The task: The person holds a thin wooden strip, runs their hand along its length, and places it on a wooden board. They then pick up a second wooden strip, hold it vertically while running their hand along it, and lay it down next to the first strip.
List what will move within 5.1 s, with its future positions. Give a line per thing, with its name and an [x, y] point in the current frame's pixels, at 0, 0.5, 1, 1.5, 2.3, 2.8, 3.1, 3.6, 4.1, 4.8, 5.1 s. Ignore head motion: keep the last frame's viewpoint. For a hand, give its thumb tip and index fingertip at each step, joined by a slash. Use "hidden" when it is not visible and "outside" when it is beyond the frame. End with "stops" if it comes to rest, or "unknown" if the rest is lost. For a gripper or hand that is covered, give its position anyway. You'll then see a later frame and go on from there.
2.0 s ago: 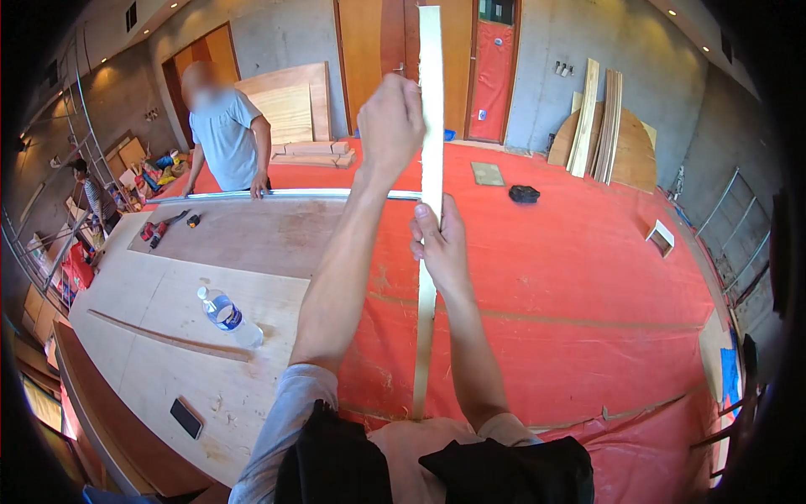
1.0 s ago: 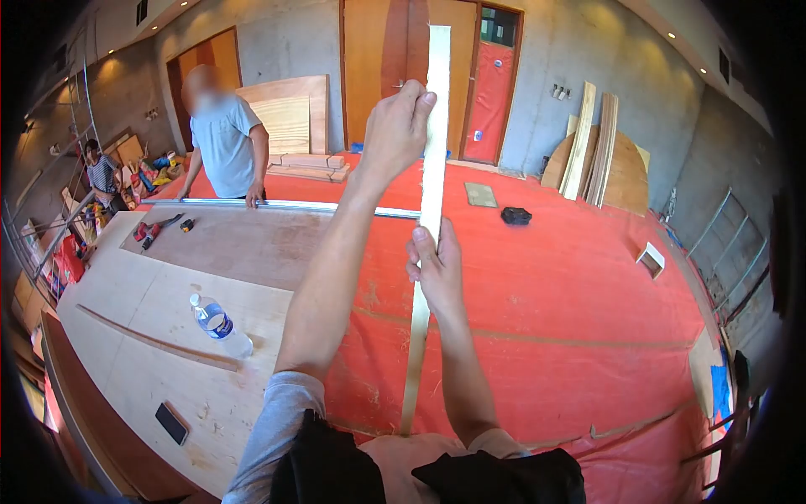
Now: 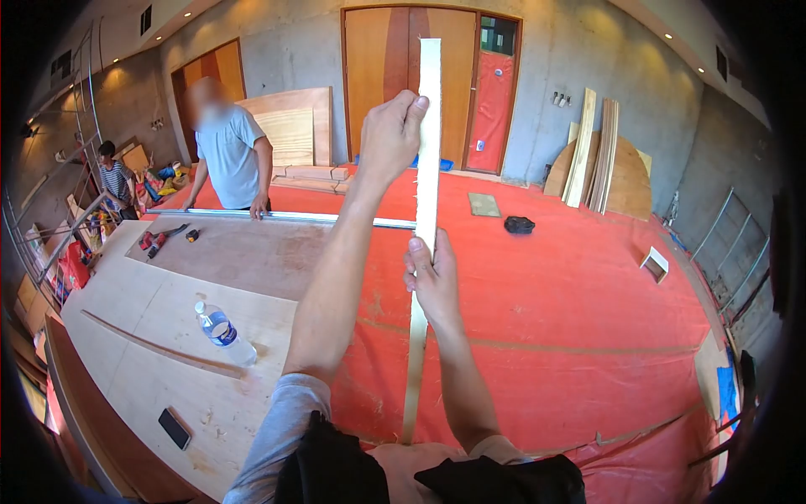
thin pale wooden strip: [422, 275] [437, 282] [416, 276] [433, 282] [421, 291] [427, 287] [416, 287] [405, 292] [395, 296] [389, 299] [379, 305]
left hand: [427, 99]/[414, 117] [321, 32]/[321, 45] [421, 88]/[409, 104] [372, 97]/[370, 101] [419, 169]/[408, 185] [345, 107]/[350, 122] [419, 200]/[410, 205] [403, 195]/[394, 207] [393, 189]/[388, 195] [339, 250]/[343, 245] [365, 310]/[385, 313]
right hand: [415, 235]/[412, 239] [426, 234]/[424, 233] [409, 233]/[408, 234] [430, 232]/[429, 237] [416, 233]/[412, 237] [423, 233]/[422, 236] [414, 232]/[412, 231] [405, 234]/[401, 231] [396, 235]/[389, 233] [393, 233]/[384, 232] [394, 227]/[367, 227]

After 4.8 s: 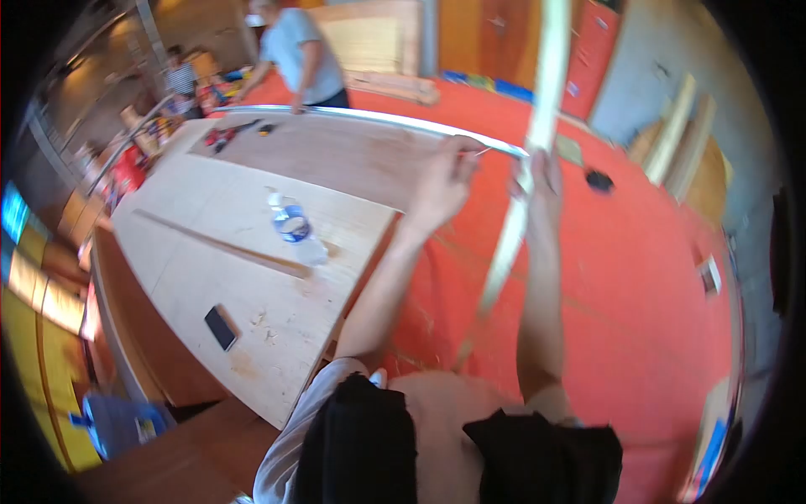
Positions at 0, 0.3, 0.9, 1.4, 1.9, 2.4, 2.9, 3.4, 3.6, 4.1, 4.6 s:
thin pale wooden strip: [518, 220] [501, 224] [488, 229] [470, 218] [458, 209] [466, 202] [475, 212] [452, 208] [455, 209] [448, 212] [450, 201]
left hand: [474, 153]/[476, 149] [483, 226]/[499, 234] [488, 238]/[493, 243] [469, 230]/[474, 232] [457, 230]/[461, 230] [462, 235]/[465, 232] [470, 242]/[471, 238] [452, 226]/[453, 230] [457, 227]/[457, 228] [447, 237]/[447, 229] [445, 249]/[449, 240]
right hand: [538, 150]/[526, 146] [538, 143]/[506, 135] [498, 224]/[508, 229] [493, 229]/[499, 234] [484, 227]/[491, 237] [467, 221]/[474, 232] [477, 225]/[482, 240] [514, 219]/[513, 225] [477, 237]/[482, 230] [462, 232]/[468, 239] [455, 220]/[460, 227]

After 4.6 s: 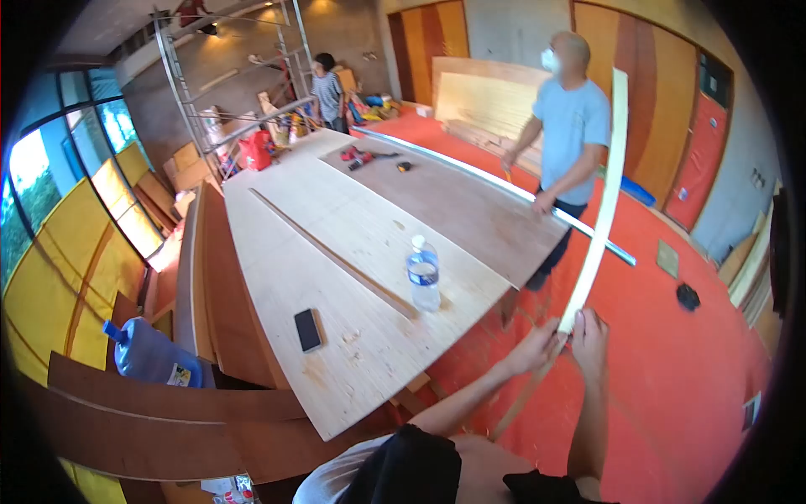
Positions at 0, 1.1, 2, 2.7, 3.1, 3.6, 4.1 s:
thin pale wooden strip: [579, 296] [535, 300] [664, 316] [735, 320] [736, 316] [570, 301] [490, 259]
left hand: [563, 337]/[567, 330] [545, 272]/[544, 269] [682, 277]/[683, 275] [750, 311]/[748, 305] [758, 296]/[753, 290] [542, 267]/[528, 266] [409, 317]/[400, 321]
right hand: [579, 314]/[580, 321] [561, 418]/[569, 407] [639, 480]/[643, 475] [742, 359]/[743, 351] [708, 375]/[715, 338] [638, 386]/[644, 378] [536, 327]/[540, 320]

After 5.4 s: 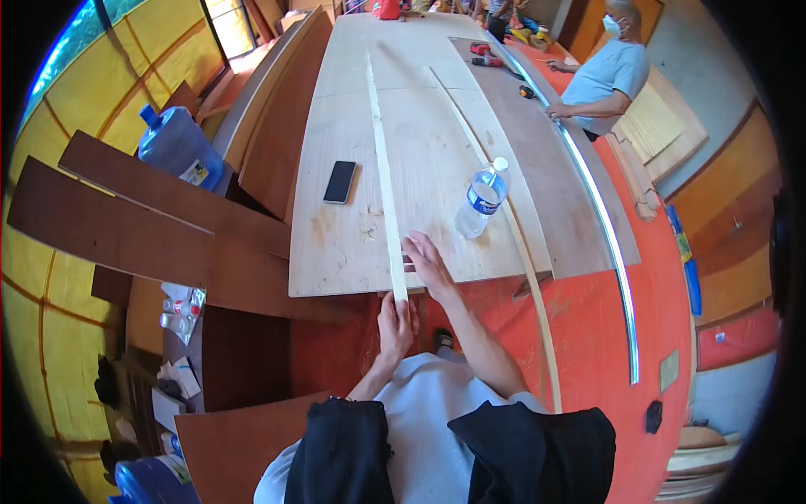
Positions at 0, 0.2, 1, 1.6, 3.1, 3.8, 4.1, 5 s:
thin wooden strip with frayed edges: [384, 176] [393, 164] [557, 247] [622, 330] [654, 357] [667, 388] [670, 391] [681, 423]
left hand: [405, 299]/[407, 293] [409, 332]/[407, 321] [584, 309]/[588, 289] [628, 386]/[636, 370] [624, 407]/[629, 405] [627, 426]/[629, 427] [628, 431]/[629, 431] [624, 454]/[620, 453]
right hand: [407, 239]/[404, 239] [395, 252]/[394, 260] [567, 351]/[577, 341] [697, 370]/[688, 373] unknown

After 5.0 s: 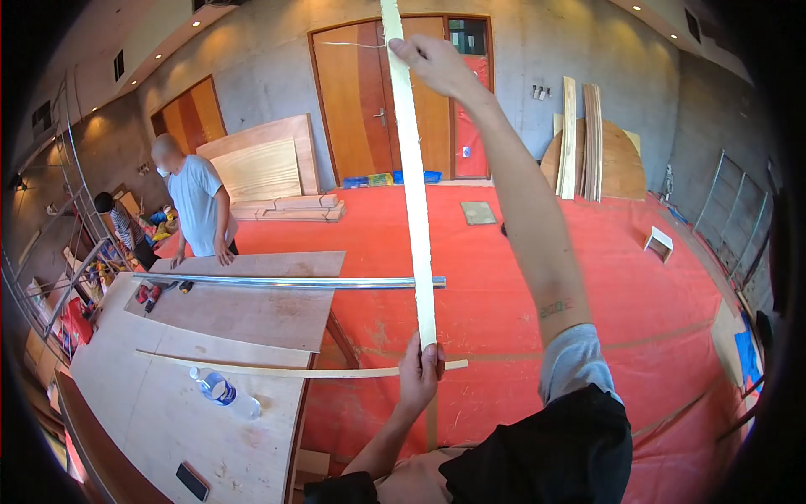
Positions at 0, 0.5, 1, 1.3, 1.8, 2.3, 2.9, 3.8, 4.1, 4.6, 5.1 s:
thin wooden strip with frayed edges: [422, 271] [410, 271] [410, 254] [404, 250] [391, 266] [390, 252] [397, 272] [386, 278] [386, 307] [467, 307] [496, 304]
left hand: [431, 344]/[436, 344] [422, 344]/[428, 344] [422, 344]/[428, 340] [410, 332]/[419, 329] [393, 291]/[399, 272] [391, 265]/[398, 256] [398, 245]/[398, 229] [389, 375]/[393, 366] [346, 307]/[332, 256] [463, 231]/[453, 203] [419, 201]/[406, 181]
right hand: [390, 45]/[409, 63] [422, 27]/[428, 33] outside/[395, 17] outside [368, 86]/[391, 100] [382, 85]/[392, 93] [377, 188]/[392, 191] [388, 294]/[372, 302] [391, 348]/[376, 356] [469, 351]/[450, 364] [493, 357]/[477, 368]

